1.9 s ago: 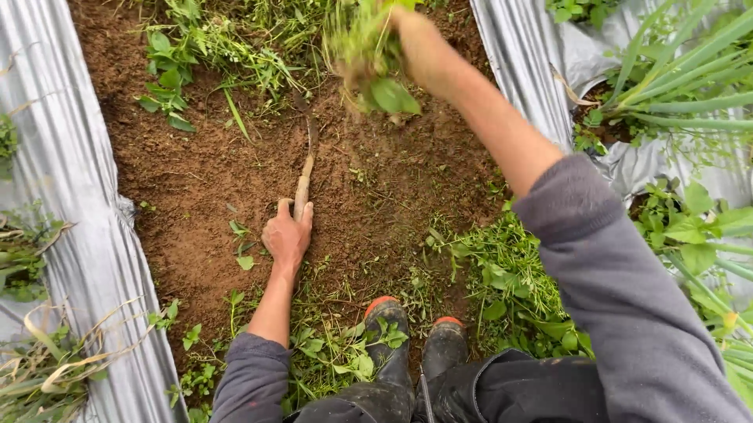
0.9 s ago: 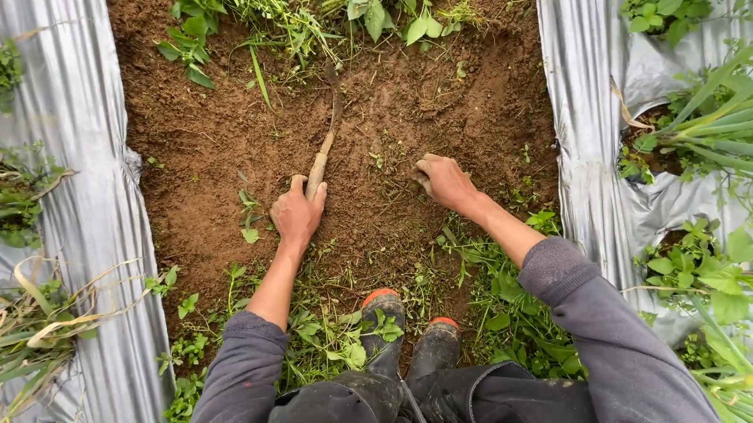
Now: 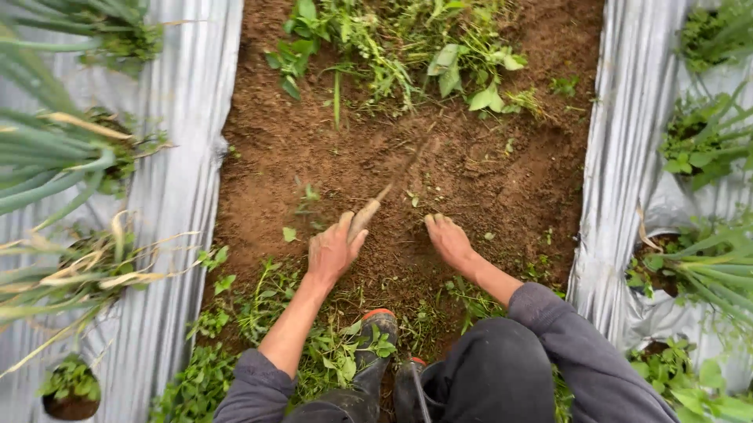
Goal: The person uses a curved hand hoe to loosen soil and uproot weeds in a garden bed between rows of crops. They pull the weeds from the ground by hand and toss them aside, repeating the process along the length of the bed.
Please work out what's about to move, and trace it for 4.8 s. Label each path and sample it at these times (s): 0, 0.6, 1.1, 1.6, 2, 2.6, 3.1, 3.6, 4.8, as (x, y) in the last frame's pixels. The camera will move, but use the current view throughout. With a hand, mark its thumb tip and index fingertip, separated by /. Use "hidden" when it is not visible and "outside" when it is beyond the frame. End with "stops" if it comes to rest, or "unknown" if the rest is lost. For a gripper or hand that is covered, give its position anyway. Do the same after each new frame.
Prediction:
curved hand hoe with wooden handle: (381, 195) (319, 274) (322, 279) (319, 294) (287, 316) (263, 374) (293, 325) (284, 342) (231, 348)
dried pale onion leaf: hidden hidden hidden hidden hidden (118, 318) (139, 299) (268, 254) (291, 403)
left hand: (364, 234)/(354, 221) (317, 320)/(306, 306) (319, 331)/(309, 314) (316, 335)/(308, 312) (294, 367)/(281, 340) (264, 411)/(256, 375) (289, 368)/(280, 359) (278, 401)/(267, 382) (250, 418)/(243, 415)
right hand: (433, 233)/(429, 224) (435, 235)/(443, 232) (434, 247)/(438, 237) (476, 205)/(502, 175) (391, 311)/(388, 273) (346, 300)/(338, 285) (225, 259)/(241, 234) (343, 241)/(336, 236) (270, 288)/(269, 287)

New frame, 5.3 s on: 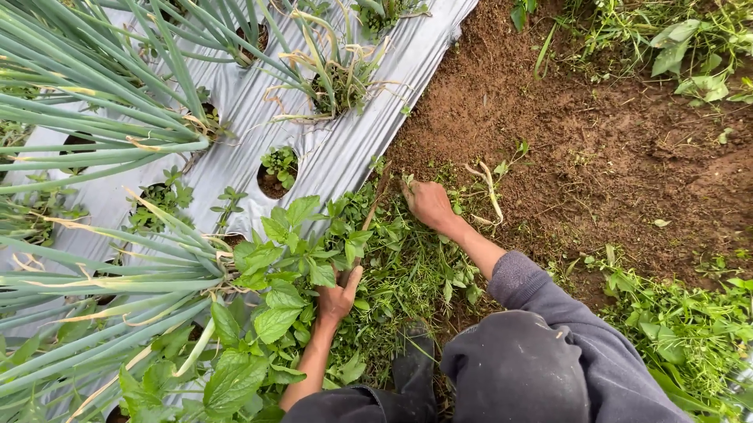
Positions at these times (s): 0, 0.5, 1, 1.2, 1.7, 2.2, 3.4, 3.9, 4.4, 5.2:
curved hand hoe with wooden handle: (368, 220) (368, 226) (370, 222) (387, 222) (465, 246) (467, 238) (438, 232) (424, 249) (427, 235) (402, 234)
dried pale onion leaf: (488, 192) (488, 192) (488, 192) (525, 171) (584, 195) (598, 207) (589, 210) stops
left hand: (358, 283)/(351, 281) (360, 278)/(352, 274) (366, 271)/(350, 266) (382, 274)/(373, 271) (430, 283)/(422, 286) (439, 266)/(431, 278) (427, 256)/(410, 274) (375, 293)/(378, 281) (413, 253)/(402, 275) (395, 267)/(387, 284)
right hand: (400, 190)/(416, 204) (495, 161)/(480, 172) (442, 205)/(445, 211) (493, 194)/(498, 190) (549, 227)/(549, 236) (544, 251)/(558, 244) (544, 253)/(553, 245) (541, 250)/(553, 247) (547, 253)/(554, 249) (545, 254)/(557, 244)

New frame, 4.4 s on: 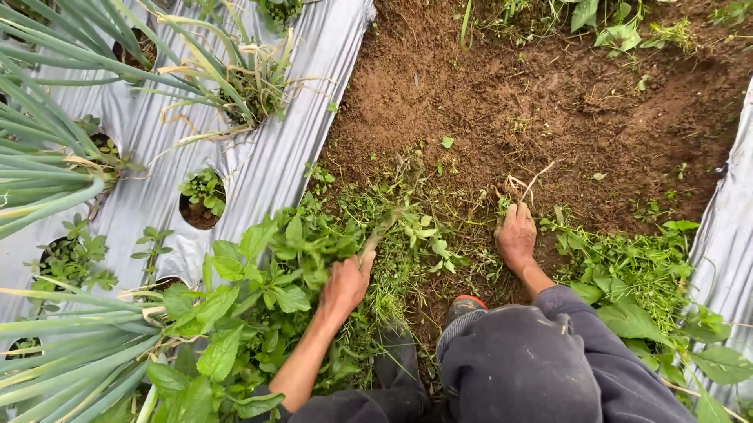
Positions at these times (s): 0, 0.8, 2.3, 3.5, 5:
curved hand hoe with wooden handle: (380, 231) (354, 236) (329, 247) (353, 232) (308, 226)
dried pale onion leaf: (526, 186) (528, 179) (526, 181) (486, 168) (500, 208)
left hand: (369, 254)/(363, 277) (353, 272)/(350, 291) (327, 286)/(314, 279) (347, 281)/(347, 285) (335, 305)/(321, 297)
right hand: (503, 219)/(508, 215) (502, 221)/(511, 208) (507, 220)/(508, 216) (445, 192)/(444, 183) (318, 192)/(323, 166)

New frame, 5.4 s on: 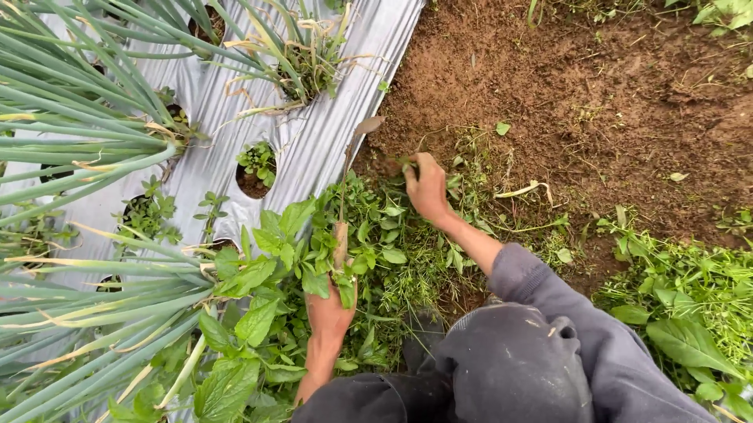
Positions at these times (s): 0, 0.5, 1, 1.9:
curved hand hoe with wooden handle: (342, 214) (403, 205) (396, 201) (424, 200)
left hand: (357, 286)/(345, 271) (395, 253)/(389, 246) (386, 245)/(381, 248) (414, 230)/(409, 208)
right hand: (407, 166)/(404, 162) (491, 195)/(493, 177) (489, 199)/(491, 185) (491, 200)/(491, 186)

